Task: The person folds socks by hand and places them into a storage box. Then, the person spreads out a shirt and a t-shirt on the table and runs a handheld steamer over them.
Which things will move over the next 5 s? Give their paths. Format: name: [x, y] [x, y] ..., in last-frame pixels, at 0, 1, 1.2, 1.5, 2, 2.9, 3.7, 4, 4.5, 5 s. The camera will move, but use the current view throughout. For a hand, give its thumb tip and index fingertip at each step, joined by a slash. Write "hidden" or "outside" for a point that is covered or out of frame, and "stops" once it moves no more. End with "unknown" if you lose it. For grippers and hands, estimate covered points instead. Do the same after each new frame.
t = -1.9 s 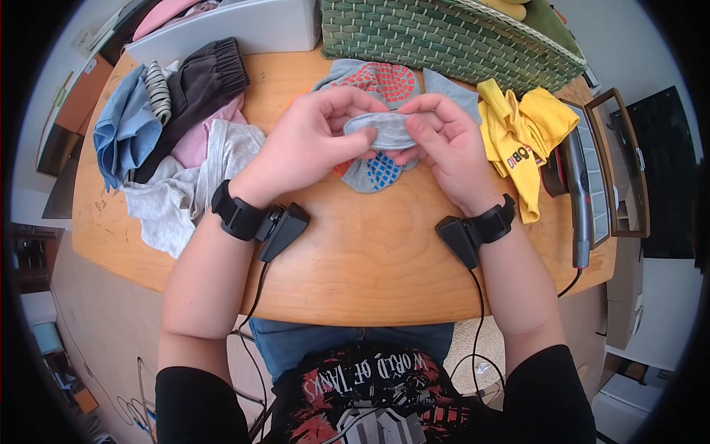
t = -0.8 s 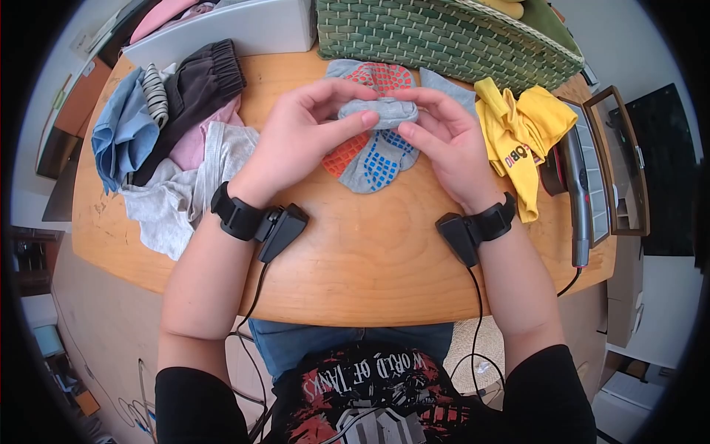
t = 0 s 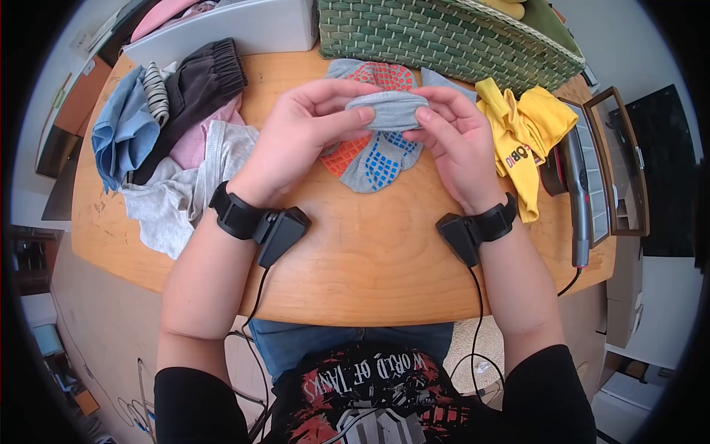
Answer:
rolled gray sock: [387, 111] [391, 106] [395, 107] [391, 106] [393, 107] [367, 88] hidden hidden outside outside
gray sock with blue grip dots: [383, 160] [383, 160] [383, 160] [383, 160] [383, 160] [383, 160] [383, 160] [383, 160] [383, 160] [403, 153]
left hand: [366, 111]/[374, 93] [376, 122]/[380, 96] [380, 122]/[385, 87] [369, 114]/[373, 93] [376, 116]/[379, 95] [359, 105]/[361, 66] outside outside outside [374, 172]/[360, 145]
right hand: [422, 111]/[413, 92] [415, 117]/[414, 89] [419, 110]/[416, 91] [415, 113]/[415, 83] [424, 110]/[419, 87] [421, 104]/[408, 99] [414, 107]/[403, 112] [414, 109]/[403, 113] [419, 104]/[406, 111] [433, 101]/[417, 104]

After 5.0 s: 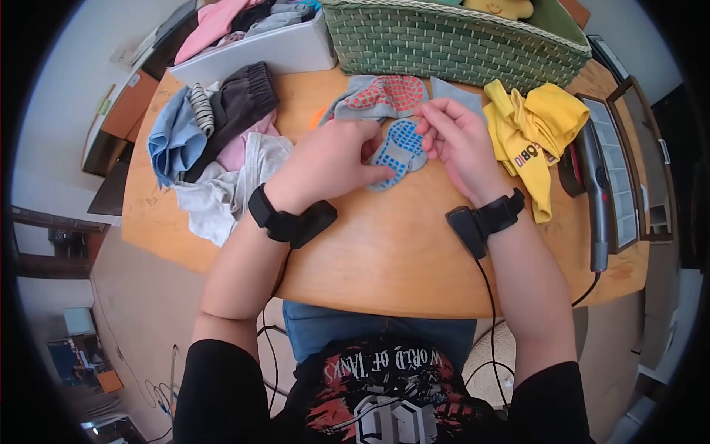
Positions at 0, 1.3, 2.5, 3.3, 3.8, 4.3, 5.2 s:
gray sock with red grip dots: [384, 95] [391, 113] [386, 101] [365, 98] [355, 107] [375, 113] [385, 108]
gray sock with blue grip dots: [397, 155] [398, 194] stops
left hand: [383, 173]/[370, 151] [356, 113]/[360, 83] [367, 120]/[387, 127] [312, 81]/[365, 76] [338, 92]/[359, 84] [347, 106]/[372, 108] [369, 128]/[385, 93]
right hand: [430, 108]/[417, 112] [423, 114]/[423, 105] [404, 158]/[393, 130] [396, 158]/[395, 113] [404, 157]/[383, 120] [404, 145]/[400, 125] [406, 135]/[409, 119]

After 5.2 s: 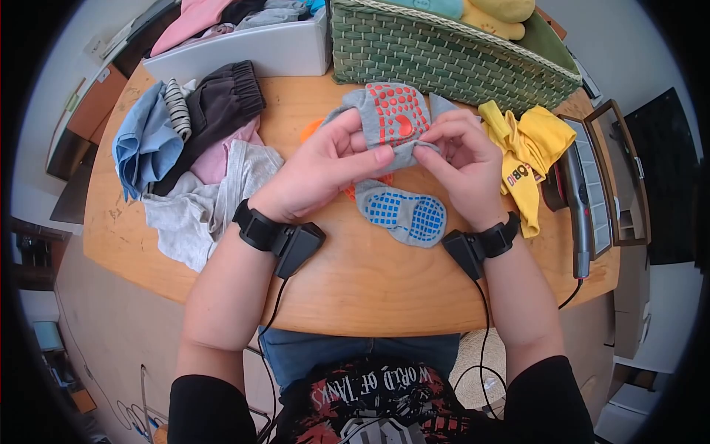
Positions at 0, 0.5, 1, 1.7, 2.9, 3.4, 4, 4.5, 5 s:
gray sock with red grip dots: [396, 124] [388, 127] [392, 126] [396, 132] [395, 154] [383, 165] [374, 182] [410, 124] [400, 128]
left hand: [387, 146]/[398, 108] [385, 149]/[392, 114] [377, 138]/[393, 115] [395, 158]/[402, 125] [353, 116]/[366, 130] [346, 125]/[374, 130] [346, 134]/[369, 142] [326, 104]/[356, 141] [389, 147]/[401, 135]
right hand: [417, 154]/[423, 138] [411, 161]/[416, 135] [412, 157]/[417, 145] [408, 166]/[421, 148] [416, 166]/[413, 151] [416, 178]/[409, 169] [405, 199]/[399, 187] [428, 141]/[425, 126] [420, 148]/[433, 132]

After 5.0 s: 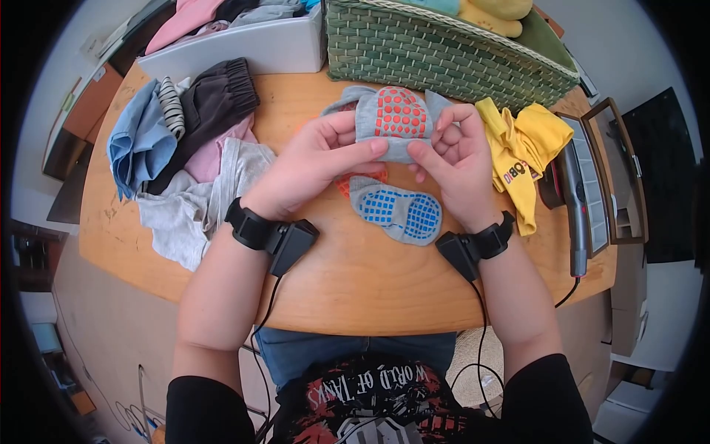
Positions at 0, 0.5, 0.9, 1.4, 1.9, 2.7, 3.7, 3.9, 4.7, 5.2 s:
left hand: [384, 144]/[395, 132] [377, 131]/[391, 113] [372, 124]/[394, 116] [382, 136]/[395, 119] [386, 140]/[395, 115] [377, 137]/[384, 117] [380, 124]/[390, 104] [387, 135]/[391, 113] [388, 140]/[392, 119] [387, 136]/[395, 121]
right hand: [415, 145]/[428, 129] [402, 161]/[411, 129] [402, 159]/[409, 138] [404, 157]/[412, 142] [410, 148]/[402, 116] [423, 133]/[419, 120] [402, 156]/[408, 133] [408, 153]/[418, 128] [404, 157]/[422, 137] [422, 137]/[416, 120]

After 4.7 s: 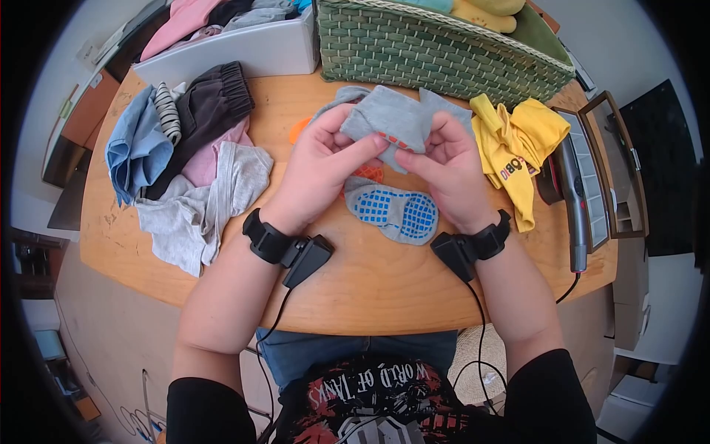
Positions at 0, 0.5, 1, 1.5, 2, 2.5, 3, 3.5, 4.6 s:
gray sock with red grip dots: [388, 123] [390, 130] [396, 142] [387, 139] [375, 129] [398, 150] [392, 135] [395, 146] [387, 153]
left hand: [381, 140]/[385, 118] [380, 136]/[387, 120] [381, 142]/[383, 136] [382, 139]/[387, 132] [365, 121]/[375, 110] [382, 135]/[386, 125] [369, 126]/[371, 111] [395, 151]/[393, 129] [374, 130]/[378, 129]
right hand: [398, 156]/[415, 136] [414, 135]/[408, 118] [428, 127]/[421, 124] [407, 151]/[393, 114] [402, 153]/[389, 133] [406, 171]/[394, 128] [386, 182]/[398, 97] [382, 187]/[401, 107] [382, 188]/[392, 115]

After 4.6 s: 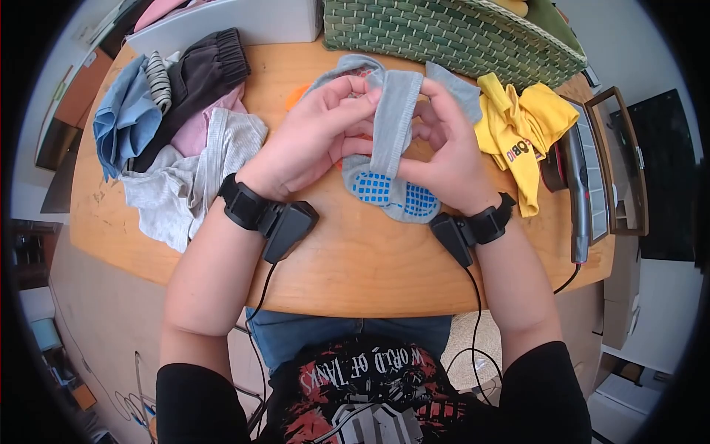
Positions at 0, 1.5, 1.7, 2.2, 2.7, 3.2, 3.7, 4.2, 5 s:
gray sock with red grip dots: [393, 122] [387, 136] [391, 141] [393, 139] [397, 136] [397, 145] [394, 134] [392, 116] [398, 97]
left hand: [381, 95]/[384, 96] [385, 123]/[381, 131] [389, 133]/[386, 135] [392, 133]/[391, 108] [394, 130]/[391, 113] [395, 141]/[396, 124] [393, 127]/[393, 110] [382, 106]/[378, 86] [376, 95]/[371, 73]
right hand: [385, 159]/[399, 82] [377, 175]/[384, 99] [381, 176]/[387, 106] [380, 176]/[394, 103] [382, 174]/[400, 98] [387, 182]/[394, 108] [395, 169]/[395, 104] [397, 155]/[398, 89] [405, 124]/[419, 90]

